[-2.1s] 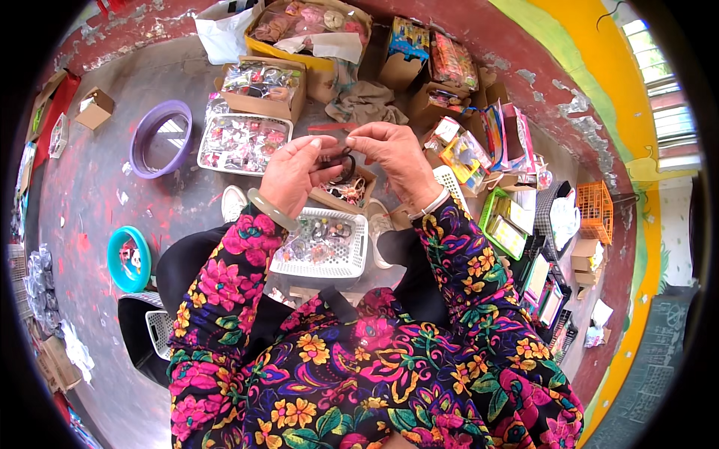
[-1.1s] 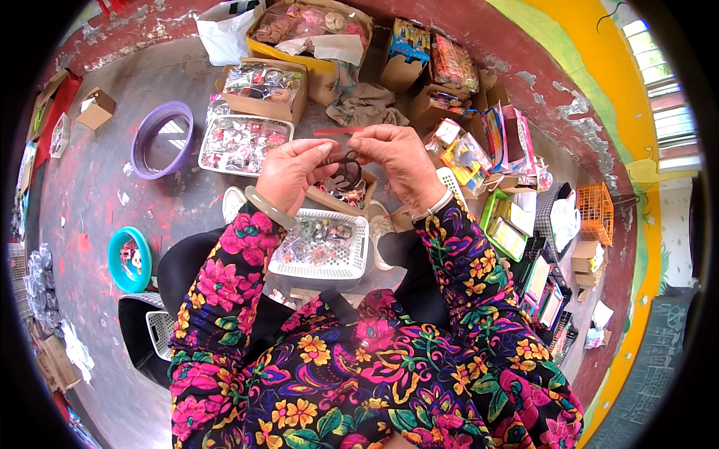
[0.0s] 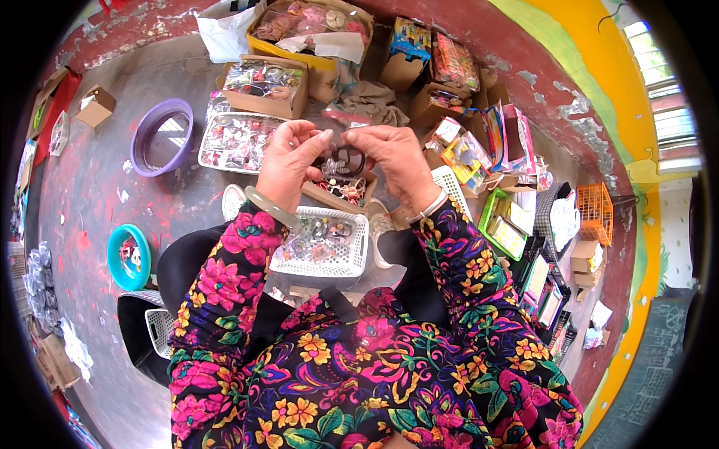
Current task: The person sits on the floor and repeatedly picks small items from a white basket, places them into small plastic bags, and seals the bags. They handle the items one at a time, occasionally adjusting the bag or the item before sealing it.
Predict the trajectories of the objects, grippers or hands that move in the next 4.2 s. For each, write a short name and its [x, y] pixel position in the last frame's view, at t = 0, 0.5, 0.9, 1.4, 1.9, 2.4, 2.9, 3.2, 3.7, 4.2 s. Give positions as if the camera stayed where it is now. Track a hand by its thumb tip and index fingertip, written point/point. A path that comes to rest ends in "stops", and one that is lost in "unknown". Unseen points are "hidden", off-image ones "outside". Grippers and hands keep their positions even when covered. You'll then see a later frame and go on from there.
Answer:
small clear plastic bag with dark hair ties: [342, 154] [350, 148] [350, 153] [347, 156] [338, 166] [336, 165] [339, 174] stops
thin red adhesive backing strip: [346, 118] [360, 111] [359, 111] [354, 115] [336, 126] [334, 131] [358, 135] [372, 138] [394, 142] [484, 248]
left hand: [321, 133]/[326, 133] [333, 148]/[337, 153] [336, 151]/[332, 152] [334, 149]/[335, 135] [314, 134]/[328, 130] [321, 139]/[331, 133] [337, 154]/[341, 146] [336, 152]/[343, 148] [331, 144]/[343, 142] [322, 143]/[333, 140]
right hand: [355, 136]/[347, 137] [364, 127]/[355, 129] [363, 127]/[355, 130] [358, 131]/[350, 135] [349, 144]/[339, 147] [355, 137]/[353, 130] [349, 150]/[346, 145] [356, 144]/[357, 146] [420, 136]/[418, 134] [494, 246]/[492, 245]

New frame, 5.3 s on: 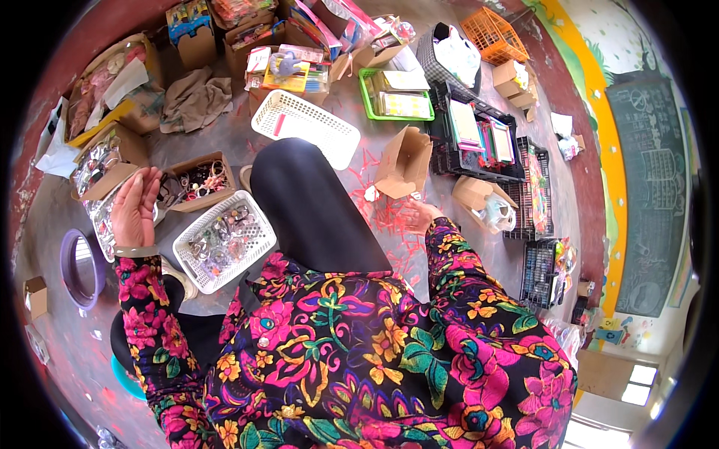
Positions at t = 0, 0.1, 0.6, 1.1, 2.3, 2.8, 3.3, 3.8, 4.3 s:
small clear plastic bag with dark hair ties: [165, 191] [164, 194] [165, 194] [164, 194] [162, 196] [165, 196] [157, 191] [133, 184] [137, 179]
left hand: [134, 182]/[143, 172] [135, 183]/[143, 173] [134, 183]/[142, 172] [134, 182]/[142, 171] [134, 184]/[142, 176] [136, 181]/[145, 171] [133, 176]/[142, 167] [106, 186]/[113, 172] [109, 183]/[116, 170]
right hand: [404, 212]/[407, 208] [406, 215]/[408, 211] [406, 210]/[409, 205] [404, 199]/[404, 197] [397, 182]/[388, 191] [397, 174]/[388, 181] [339, 100]/[332, 104] [127, 165]/[127, 161] [131, 155]/[133, 154]

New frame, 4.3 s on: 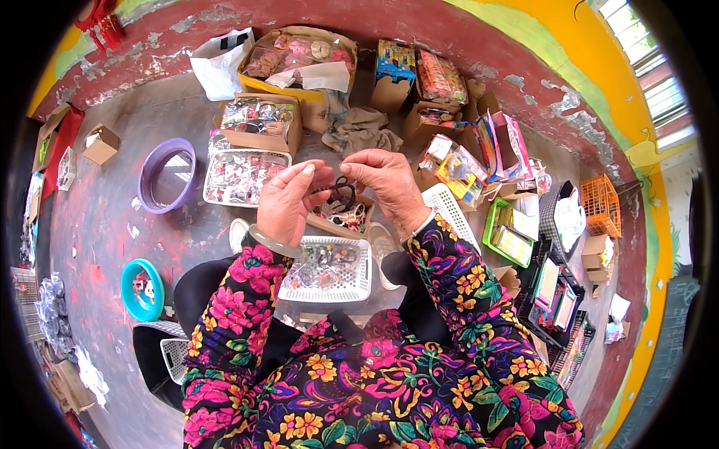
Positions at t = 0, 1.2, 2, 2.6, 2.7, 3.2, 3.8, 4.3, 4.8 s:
small clear plastic bag with dark hair ties: [337, 191] [343, 200] [348, 208] [349, 210] [348, 209] [349, 212] [345, 202] [345, 202] [344, 194]
left hand: [309, 170]/[319, 164] [319, 180]/[327, 175] [320, 184]/[332, 178] [317, 184]/[333, 175] [309, 177]/[328, 171] [324, 184]/[334, 184] [327, 179]/[334, 179] [326, 180]/[335, 181] [322, 173]/[331, 162]
right hand: [347, 168]/[345, 167] [349, 177]/[346, 174] [357, 183]/[348, 176] [367, 184]/[352, 185] [367, 185]/[352, 185] [364, 187]/[350, 189] [344, 182]/[342, 179] [352, 176]/[351, 178] [360, 171]/[357, 176]

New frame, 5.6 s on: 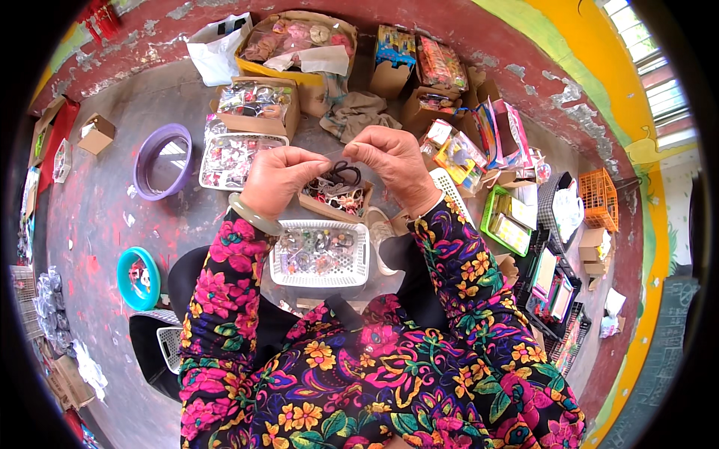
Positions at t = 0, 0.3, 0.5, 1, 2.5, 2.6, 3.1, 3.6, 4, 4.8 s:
small clear plastic bag with dark hair ties: [339, 175] [330, 171] [335, 177] [341, 166] [322, 160] [320, 159] [326, 165] [332, 163] [330, 164] [324, 170]
left hand: [322, 165]/[327, 164] [309, 154]/[314, 157] [313, 156]/[317, 159] [317, 151]/[328, 158] [320, 161]/[317, 162] [320, 162]/[317, 161] [335, 175]/[328, 171] [325, 169]/[323, 161] [320, 161]/[324, 158] [326, 166]/[325, 163]
right hand: [350, 150]/[350, 155] [391, 116]/[385, 119] [347, 151]/[342, 160] [357, 134]/[350, 146] [334, 154]/[335, 173] [331, 162]/[335, 174] [332, 164]/[337, 166] [344, 168]/[335, 161] [339, 168]/[336, 145] [340, 156]/[331, 138]

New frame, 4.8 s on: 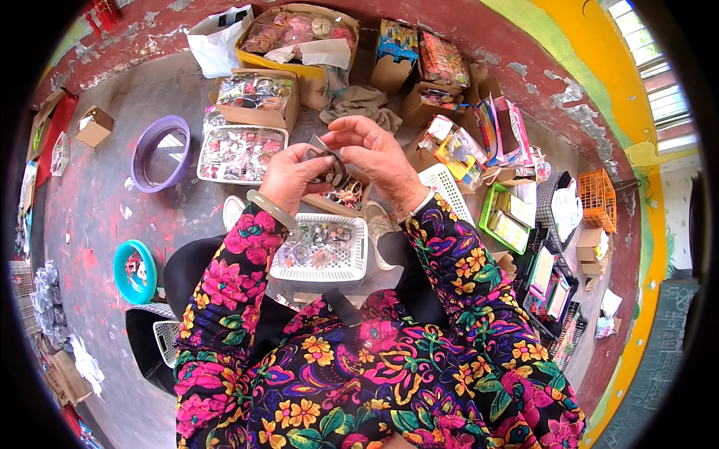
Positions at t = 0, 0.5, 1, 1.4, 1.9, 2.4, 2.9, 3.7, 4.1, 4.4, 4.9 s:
small clear plastic bag with dark hair ties: [326, 162] [323, 152] [324, 155] [328, 150] [327, 152] [334, 156] [334, 158] [338, 156] [332, 160] [334, 165] [341, 157]
left hand: [328, 158]/[327, 155] [303, 137]/[318, 139] [313, 143]/[322, 143] [318, 147]/[322, 144] [319, 151]/[326, 146] [317, 146]/[324, 144] [316, 143]/[325, 144] [329, 148]/[333, 150] [333, 160]/[329, 154] [333, 164]/[334, 153] [338, 166]/[338, 162]
right hand: [343, 148]/[334, 130] [344, 148]/[339, 144] [336, 154]/[335, 144] [334, 155]/[338, 140] [336, 152]/[338, 146] [339, 157]/[339, 144] [344, 136]/[340, 137] [352, 132]/[345, 127] [346, 139]/[340, 136] [339, 144]/[334, 144] [352, 134]/[345, 134]

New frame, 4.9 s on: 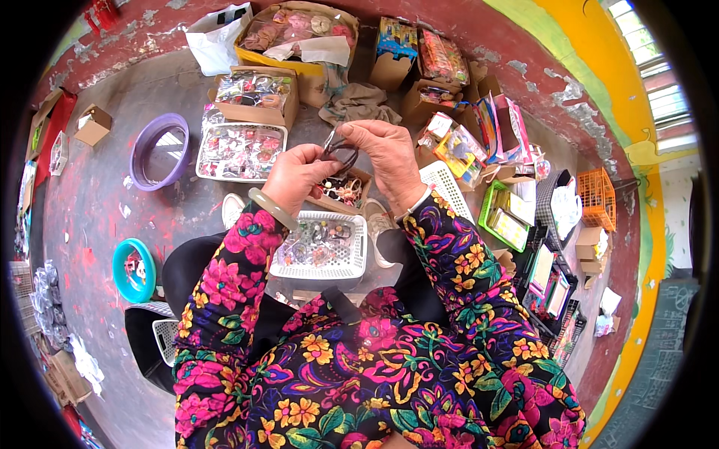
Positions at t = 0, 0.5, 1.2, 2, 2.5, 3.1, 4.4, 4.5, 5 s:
small clear plastic bag with dark hair ties: [339, 154] [328, 149] [330, 151] [333, 149] [334, 219] [321, 233] hidden hidden hidden
left hand: [336, 163]/[336, 159] [320, 152]/[317, 145] [320, 165]/[322, 146] [311, 139]/[328, 140] [246, 124]/[265, 127] [263, 134]/[279, 137] [278, 139]/[293, 143] [284, 140]/[298, 144] [295, 146]/[307, 152]
right hand: [351, 131]/[343, 131] [347, 131]/[341, 129] [346, 128]/[348, 135] [352, 128]/[348, 130] [345, 205]/[343, 204] [350, 215]/[349, 214] [441, 194]/[446, 188] [440, 201]/[444, 195] [431, 209]/[437, 205]

